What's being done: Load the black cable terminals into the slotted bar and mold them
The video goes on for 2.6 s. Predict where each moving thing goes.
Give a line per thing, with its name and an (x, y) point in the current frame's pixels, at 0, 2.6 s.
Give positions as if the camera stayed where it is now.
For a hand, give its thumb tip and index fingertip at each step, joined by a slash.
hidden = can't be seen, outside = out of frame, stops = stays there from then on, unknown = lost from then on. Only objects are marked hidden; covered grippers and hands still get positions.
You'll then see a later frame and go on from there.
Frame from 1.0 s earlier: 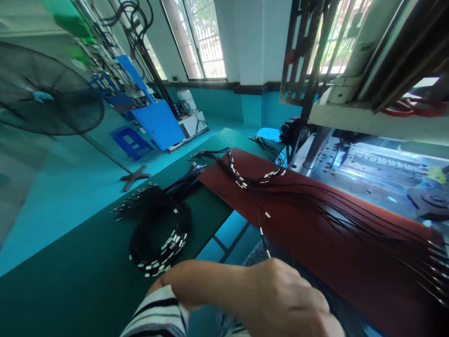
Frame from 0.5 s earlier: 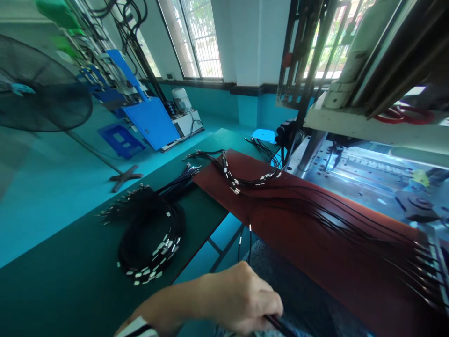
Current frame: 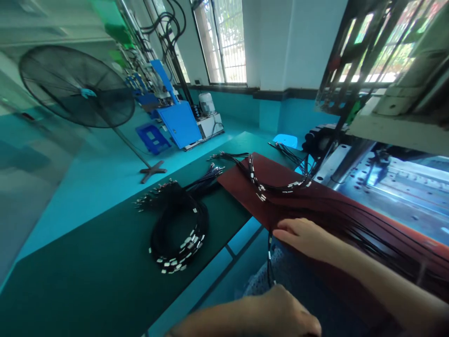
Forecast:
few loose black cables with white labels: (271, 271) (293, 302)

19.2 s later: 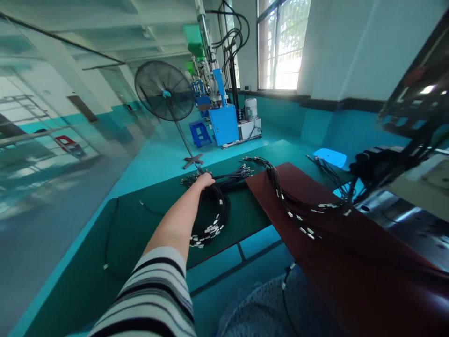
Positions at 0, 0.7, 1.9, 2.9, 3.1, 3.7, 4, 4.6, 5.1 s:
bundle of black cables with metal terminals: (219, 201) outside outside outside outside outside outside outside outside
left hand: (214, 183)/(213, 182) (303, 296)/(318, 308) unknown

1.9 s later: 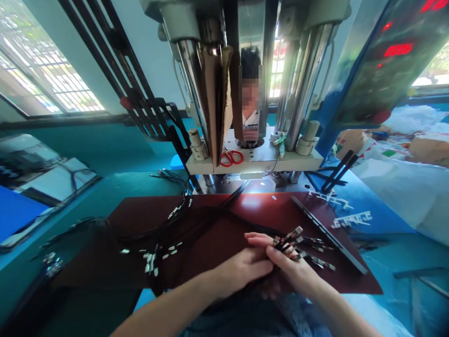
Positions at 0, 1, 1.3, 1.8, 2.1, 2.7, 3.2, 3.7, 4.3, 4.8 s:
bundle of black cables with metal terminals: (249, 276) (263, 260) (261, 263) (245, 266) (244, 272) (253, 274) (248, 271) (252, 270) (246, 268) (247, 262)
long dark slotted bar: (328, 234) (328, 234) (328, 234) (320, 226) (320, 221) (280, 226) (283, 228) (277, 230) (274, 230) (279, 229)
left hand: (276, 269)/(282, 269) (302, 253)/(300, 253) (302, 250)/(299, 256) (286, 247)/(278, 247) (277, 238)/(278, 248) (286, 253)/(283, 255) (277, 236)/(279, 244) (285, 246)/(279, 250) (276, 236)/(273, 238) (273, 231)/(268, 232)
right hand: (271, 244)/(254, 237) (284, 225)/(273, 218) (279, 232)/(271, 216) (345, 259)/(342, 255) (326, 261)/(325, 254) (289, 238)/(284, 252) (290, 240)/(281, 235) (286, 241)/(277, 231) (283, 241)/(276, 230) (288, 241)/(279, 230)

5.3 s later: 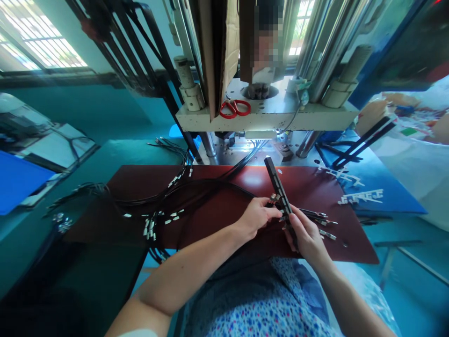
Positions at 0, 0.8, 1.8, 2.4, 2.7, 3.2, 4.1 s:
bundle of black cables with metal terminals: (253, 232) (250, 229) (245, 228) (243, 227) (243, 226) (240, 224) (240, 221)
long dark slotted bar: (282, 201) (282, 202) (279, 204) (278, 204) (276, 204) stops
left hand: (284, 213)/(278, 213) (282, 204)/(274, 208) (271, 200)/(265, 203) (263, 187)/(260, 193) stops

